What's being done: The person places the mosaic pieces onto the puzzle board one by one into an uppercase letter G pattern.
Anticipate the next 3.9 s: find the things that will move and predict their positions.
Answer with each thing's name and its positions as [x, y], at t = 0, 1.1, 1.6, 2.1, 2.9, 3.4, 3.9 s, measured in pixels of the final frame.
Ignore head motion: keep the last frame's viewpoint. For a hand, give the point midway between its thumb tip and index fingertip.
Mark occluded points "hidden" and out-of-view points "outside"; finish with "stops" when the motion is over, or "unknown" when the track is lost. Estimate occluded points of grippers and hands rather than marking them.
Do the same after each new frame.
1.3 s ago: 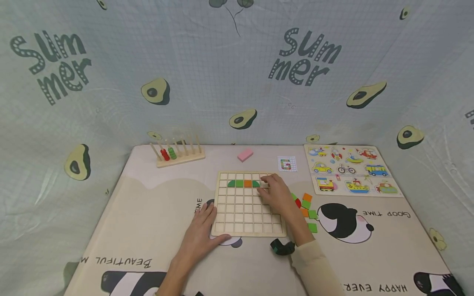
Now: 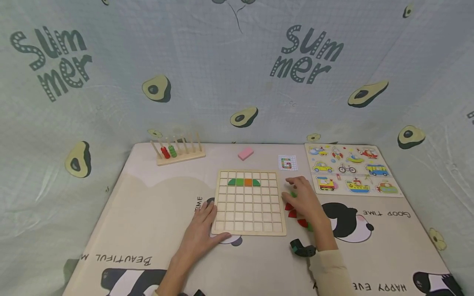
light green square tile: [294, 194] [292, 195] [290, 194] [285, 186] [260, 184] [246, 187] [236, 189]
right hand: [281, 187] [287, 195] [287, 193] [282, 187] [259, 184] [244, 186] [234, 188]

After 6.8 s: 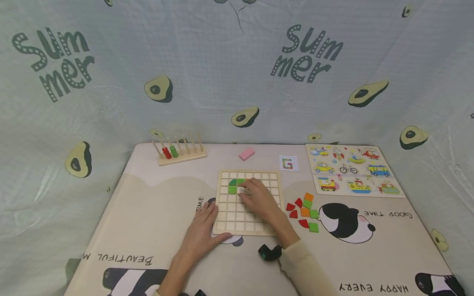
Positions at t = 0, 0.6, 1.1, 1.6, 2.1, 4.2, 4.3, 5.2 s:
orange square tile: [309, 197] [309, 197] [309, 197] hidden hidden [304, 196] [303, 195] [293, 183]
right hand: [237, 190] [249, 189] [267, 183] [286, 181] [298, 183] [298, 192] [298, 190] [291, 185]

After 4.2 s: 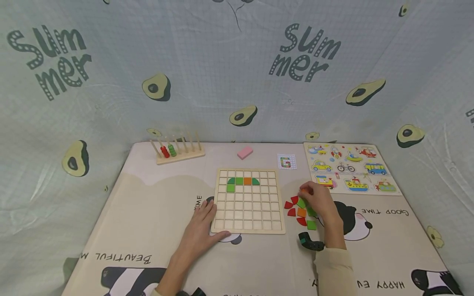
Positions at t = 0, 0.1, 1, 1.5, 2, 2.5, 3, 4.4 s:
orange square tile: [302, 194] [301, 193] [291, 182] [281, 184] [272, 185] [257, 186] [245, 189] [230, 196]
right hand: [296, 191] [296, 189] [289, 183] [279, 184] [269, 184] [255, 185] [243, 189] [228, 195]

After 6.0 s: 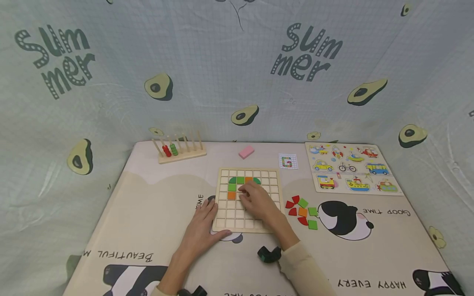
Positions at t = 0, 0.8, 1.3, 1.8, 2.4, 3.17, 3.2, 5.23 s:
light green square tile: [303, 203] [303, 203] [303, 203] hidden hidden [303, 200] [303, 199] [280, 189]
right hand: [237, 193] [249, 192] [264, 192] [279, 193] [294, 192] [299, 199] [300, 199] [279, 189]

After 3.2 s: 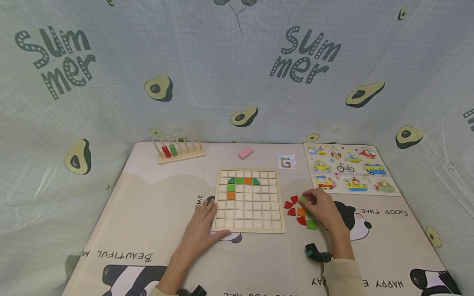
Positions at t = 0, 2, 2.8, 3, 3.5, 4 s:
light green square tile: [302, 200] [279, 189] [257, 192] [251, 194] [241, 198] [232, 203]
right hand: [298, 199] [278, 189] [257, 192] [251, 194] [239, 198] [231, 202]

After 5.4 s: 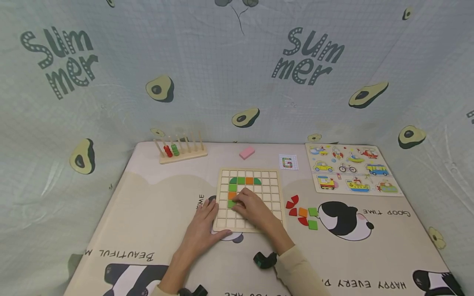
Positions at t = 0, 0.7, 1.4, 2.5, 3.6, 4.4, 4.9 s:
right hand: [229, 204] [231, 204] [241, 200] [270, 191] [292, 195] stops

